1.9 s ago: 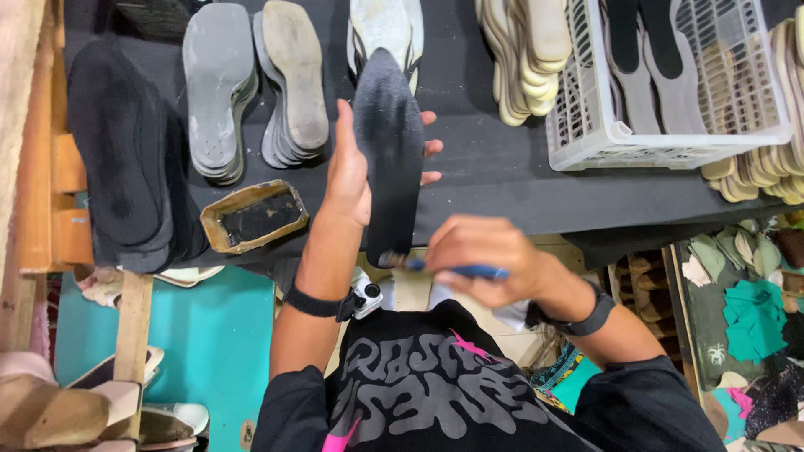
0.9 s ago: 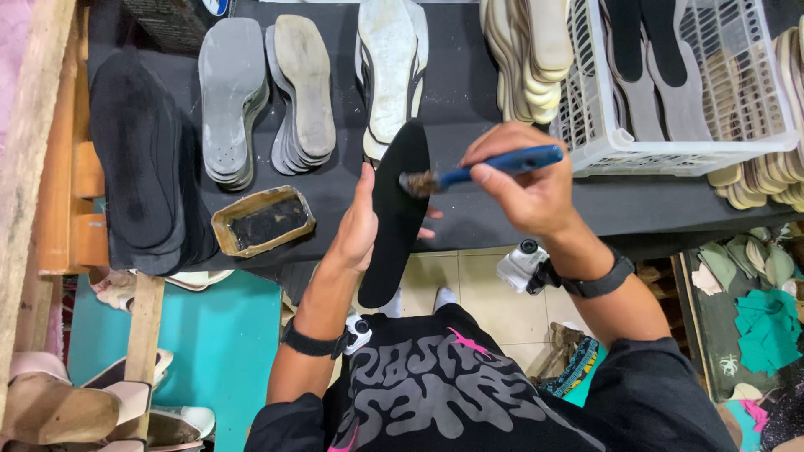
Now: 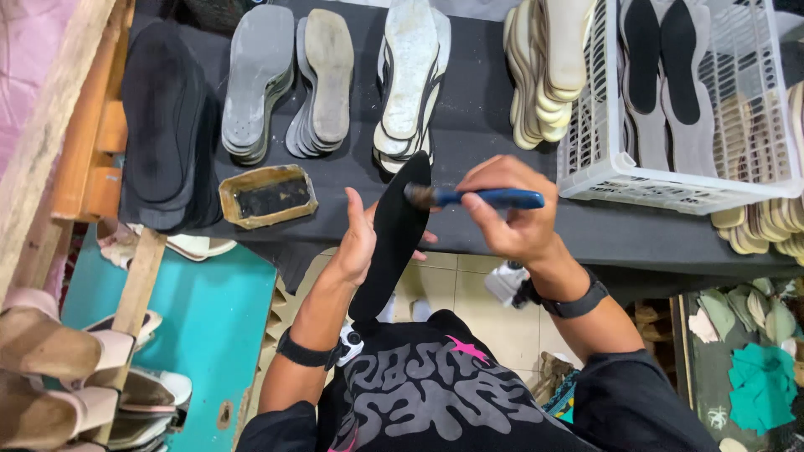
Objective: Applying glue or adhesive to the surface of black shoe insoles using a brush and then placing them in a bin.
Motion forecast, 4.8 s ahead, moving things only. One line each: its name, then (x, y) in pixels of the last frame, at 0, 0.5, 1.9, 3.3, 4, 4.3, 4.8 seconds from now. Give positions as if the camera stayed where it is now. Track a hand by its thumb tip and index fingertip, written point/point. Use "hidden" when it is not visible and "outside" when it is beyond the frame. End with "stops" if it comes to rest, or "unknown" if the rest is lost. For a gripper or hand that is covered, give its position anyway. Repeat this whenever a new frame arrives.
black pointed insole: (393, 235) (400, 266) (209, 275) (559, 235) (802, 93) outside (614, 98)
blue-handled glue brush: (475, 197) (451, 282) (285, 188) (268, 206) stops
left hand: (345, 188)/(424, 191) (342, 232)/(418, 217) (135, 255)/(203, 222) (534, 174)/(575, 175) (770, 11)/(796, 32) outside outside
right hand: (467, 195)/(469, 189) (450, 294)/(449, 290) (288, 209)/(260, 199) (577, 254)/(578, 236) outside outside (631, 76)/(627, 74)

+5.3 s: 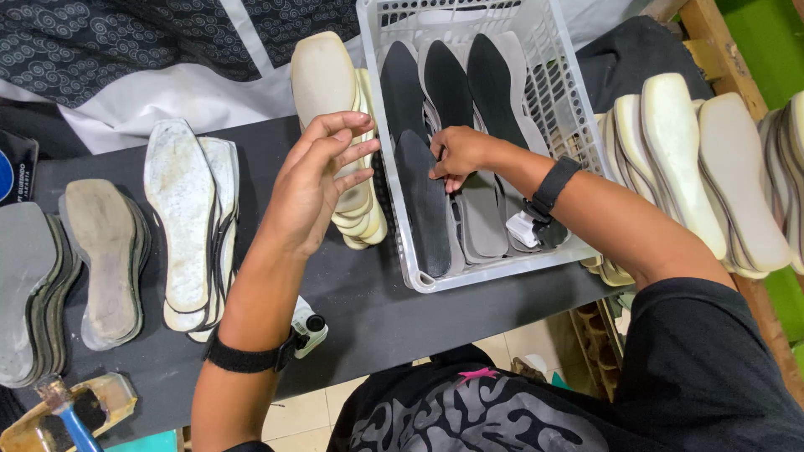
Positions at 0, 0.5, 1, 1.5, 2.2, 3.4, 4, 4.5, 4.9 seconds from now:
black pointed insole: (423, 203) (403, 191) (403, 191) (403, 191) hidden hidden hidden hidden hidden
left hand: (340, 134)/(362, 121) (321, 192)/(346, 172) outside/(142, 425) outside outside outside outside outside outside
right hand: (433, 174)/(438, 163) (482, 94)/(492, 74) (489, 339)/(477, 319) (328, 370)/(322, 357) outside/(39, 445) (66, 435)/(75, 417) (73, 425)/(81, 408) outside outside

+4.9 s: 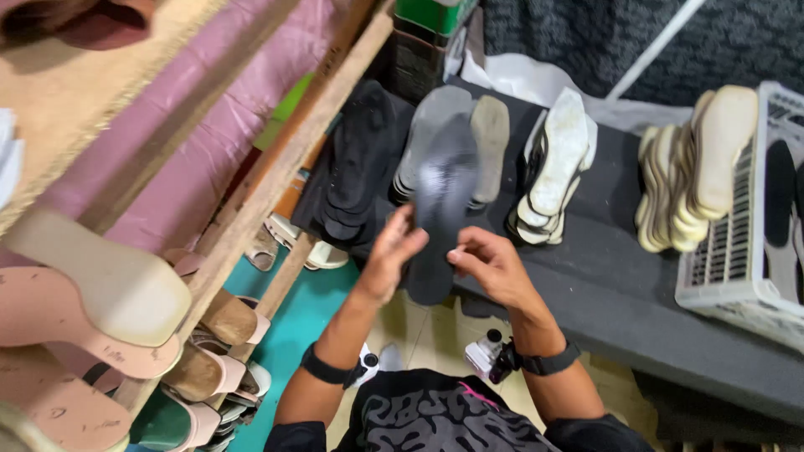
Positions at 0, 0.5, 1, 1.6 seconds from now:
blue-handled glue brush: (436, 244) (436, 244) (463, 244) (459, 261)
black pointed insole: (440, 207) (386, 230) stops
left hand: (424, 237)/(427, 208) (373, 225)/(376, 201) (367, 221)/(380, 205) (374, 220)/(382, 202)
right hand: (453, 254)/(456, 250) (467, 289)/(442, 258) (465, 269)/(454, 248) (451, 271)/(451, 262)

